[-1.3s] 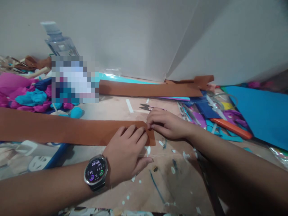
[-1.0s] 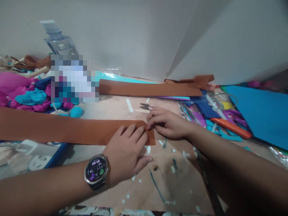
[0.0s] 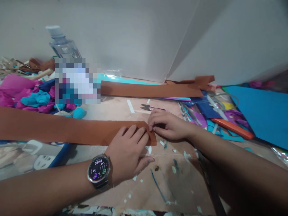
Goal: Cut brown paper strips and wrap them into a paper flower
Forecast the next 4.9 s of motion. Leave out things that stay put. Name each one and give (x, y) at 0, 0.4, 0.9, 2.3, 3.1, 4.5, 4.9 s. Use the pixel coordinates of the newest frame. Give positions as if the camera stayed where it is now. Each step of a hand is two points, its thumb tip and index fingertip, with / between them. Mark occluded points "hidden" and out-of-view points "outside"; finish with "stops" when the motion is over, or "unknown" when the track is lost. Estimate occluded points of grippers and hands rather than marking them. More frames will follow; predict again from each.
left hand: (155, 158)/(148, 136) (155, 158)/(148, 138) (155, 158)/(147, 138) (154, 158)/(147, 138) (153, 157)/(147, 136) (154, 157)/(146, 138) (152, 153)/(145, 126)
right hand: (154, 129)/(152, 132) (154, 127)/(149, 131) (153, 128)/(146, 130) (153, 127)/(149, 131) (147, 129)/(149, 130) (149, 130)/(146, 131) (152, 128)/(146, 131)

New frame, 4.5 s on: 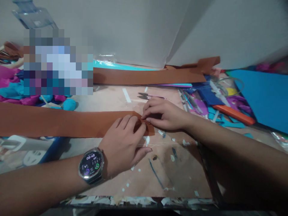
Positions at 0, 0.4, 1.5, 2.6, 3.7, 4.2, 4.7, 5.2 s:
left hand: (152, 147)/(144, 128) (149, 143)/(142, 116) (147, 139)/(138, 114) (146, 140)/(139, 116) (146, 140)/(140, 115) (147, 140)/(140, 115) (146, 140)/(140, 115) (147, 140)/(143, 116)
right hand: (147, 119)/(143, 121) (149, 117)/(143, 121) (153, 117)/(144, 123) (149, 119)/(143, 121) (147, 118)/(145, 119) stops

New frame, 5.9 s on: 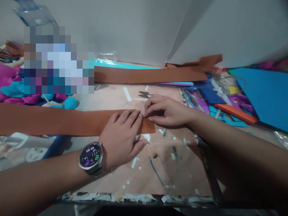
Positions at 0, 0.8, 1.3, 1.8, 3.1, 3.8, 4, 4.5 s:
long brown paper strip: (72, 123) (72, 123) (72, 123) (72, 123) (72, 123) (73, 123) (71, 121) (42, 131)
left hand: (147, 139)/(143, 115) (147, 139)/(147, 120) (147, 137)/(141, 113) (146, 138)/(141, 114) (147, 138)/(141, 113) (146, 138)/(140, 112) (147, 136)/(140, 106) (143, 116)/(139, 120)
right hand: (151, 118)/(146, 119) (155, 117)/(154, 125) (157, 118)/(158, 127) (157, 118)/(152, 124) (157, 119)/(154, 125) (154, 121)/(150, 126) (154, 120)/(149, 124) (153, 125)/(156, 116)

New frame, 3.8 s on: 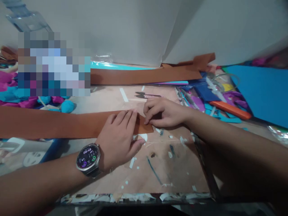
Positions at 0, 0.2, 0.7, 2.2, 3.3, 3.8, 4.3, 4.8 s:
long brown paper strip: (69, 125) (67, 124) (37, 134) (58, 128) stops
left hand: (143, 137)/(137, 112) (144, 136)/(137, 107) (137, 116)/(134, 120) (130, 129)/(133, 137) (132, 138)/(134, 145) (134, 140)/(137, 145) stops
right hand: (150, 121)/(147, 126) (150, 120)/(145, 124) (146, 125)/(149, 116) (138, 139)/(137, 129) (142, 141)/(135, 136) (141, 140)/(134, 138) (140, 141)/(134, 140) (139, 142)/(135, 141)

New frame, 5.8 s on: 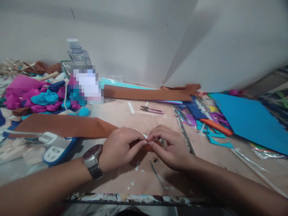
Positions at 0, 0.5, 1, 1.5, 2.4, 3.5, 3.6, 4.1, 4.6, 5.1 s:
left hand: (146, 142)/(148, 145) (147, 144)/(146, 146) (144, 143)/(142, 147) (146, 143)/(144, 146) (145, 140)/(145, 143) (146, 142)/(147, 146) (146, 143)/(147, 146) (146, 144)/(147, 147) (146, 144)/(147, 148) (146, 143)/(143, 150)

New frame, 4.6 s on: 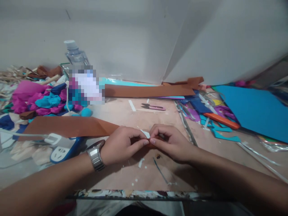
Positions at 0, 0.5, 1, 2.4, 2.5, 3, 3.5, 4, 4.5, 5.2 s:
left hand: (148, 141)/(149, 145) (148, 140)/(145, 147) (146, 141)/(142, 147) (146, 145)/(141, 153) (145, 146)/(140, 154) (140, 148)/(137, 155) (134, 137)/(134, 145) (146, 148)/(140, 155) (146, 147)/(139, 152) (149, 143)/(141, 150)
right hand: (149, 140)/(152, 143) (150, 139)/(149, 138) (151, 138)/(148, 138) (150, 144)/(150, 144) (150, 145)/(150, 145) (151, 147)/(150, 149) (154, 140)/(154, 143) (151, 145)/(148, 144) (152, 144)/(148, 144) (151, 144)/(146, 146)

